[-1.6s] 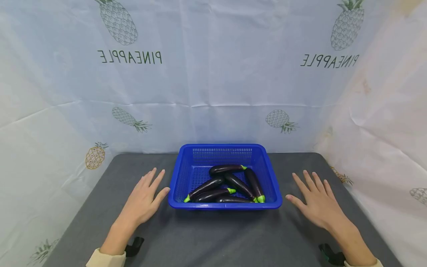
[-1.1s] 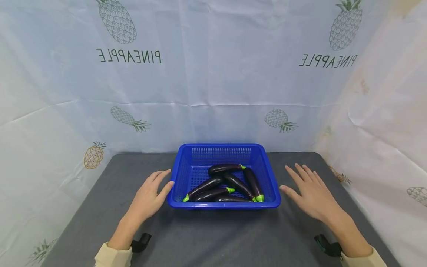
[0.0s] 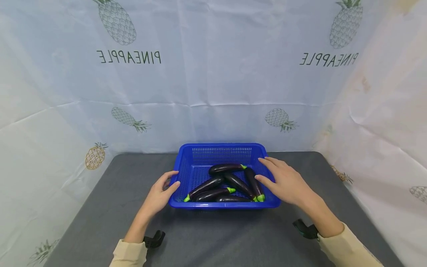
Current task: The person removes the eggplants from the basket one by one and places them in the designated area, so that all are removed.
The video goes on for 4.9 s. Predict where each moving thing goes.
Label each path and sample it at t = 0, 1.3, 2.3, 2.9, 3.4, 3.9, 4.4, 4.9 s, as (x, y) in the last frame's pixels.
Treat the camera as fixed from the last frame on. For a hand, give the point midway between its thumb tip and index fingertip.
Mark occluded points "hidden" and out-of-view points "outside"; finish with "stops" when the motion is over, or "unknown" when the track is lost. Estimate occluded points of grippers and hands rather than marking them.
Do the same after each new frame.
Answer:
dark purple eggplant: (239, 185) (239, 185) (233, 180) (232, 180) (232, 176) (231, 177) (233, 175) (248, 168)
right hand: (259, 169) (235, 180) (233, 183) (232, 181) (233, 178) (231, 178) (233, 175) (246, 169)

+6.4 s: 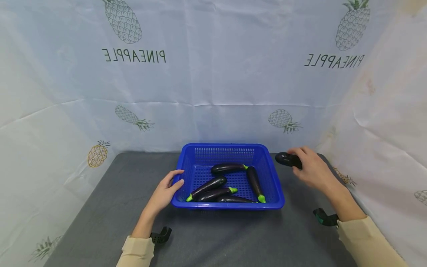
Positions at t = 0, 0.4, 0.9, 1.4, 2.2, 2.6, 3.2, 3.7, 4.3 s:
dark purple eggplant: (294, 161) (295, 165) (290, 172) (287, 177) (295, 177) stops
right hand: (293, 161) (294, 167) (290, 174) (289, 177) (291, 170) (288, 163) (274, 155) (253, 148) (230, 149)

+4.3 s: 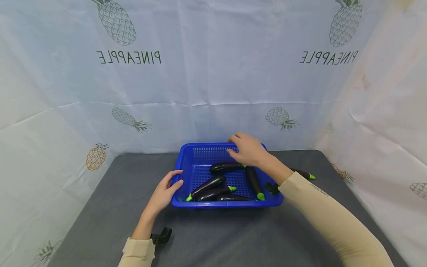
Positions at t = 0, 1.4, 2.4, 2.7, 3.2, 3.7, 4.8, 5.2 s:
dark purple eggplant: (228, 167) (221, 168) (221, 168) (221, 168) (224, 171) (230, 172) (265, 166) (280, 165)
right hand: (228, 148) (217, 167) (217, 168) (217, 169) (220, 172) (227, 174) (262, 170) (276, 169)

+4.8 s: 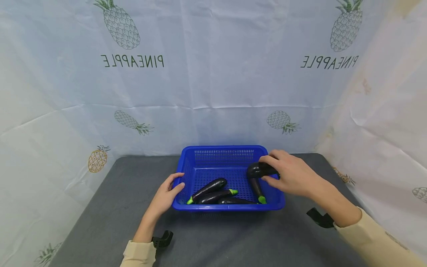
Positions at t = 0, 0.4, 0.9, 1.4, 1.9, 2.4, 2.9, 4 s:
dark purple eggplant: (267, 169) (282, 168) (295, 170) (299, 175) (298, 180) (296, 184) (296, 186) (304, 186)
right hand: (263, 173) (278, 172) (291, 172) (295, 177) (295, 183) (293, 186) (293, 188) (293, 173)

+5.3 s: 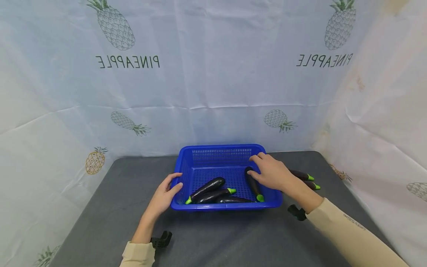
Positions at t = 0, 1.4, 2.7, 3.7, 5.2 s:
dark purple eggplant: (253, 185) (251, 183) (236, 184) (243, 182) (288, 180)
right hand: (251, 169) (243, 178) (235, 187) (242, 183) (289, 181)

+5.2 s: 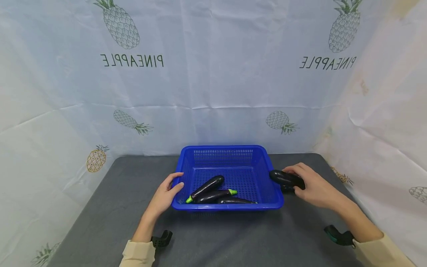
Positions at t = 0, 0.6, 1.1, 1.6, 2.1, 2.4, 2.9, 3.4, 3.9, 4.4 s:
dark purple eggplant: (292, 180) (302, 187) (301, 196) (301, 197) (300, 195) (301, 195) stops
right hand: (291, 182) (302, 190) (301, 199) (301, 199) (302, 197) (304, 198) (299, 193) (288, 183) (276, 181) (272, 179)

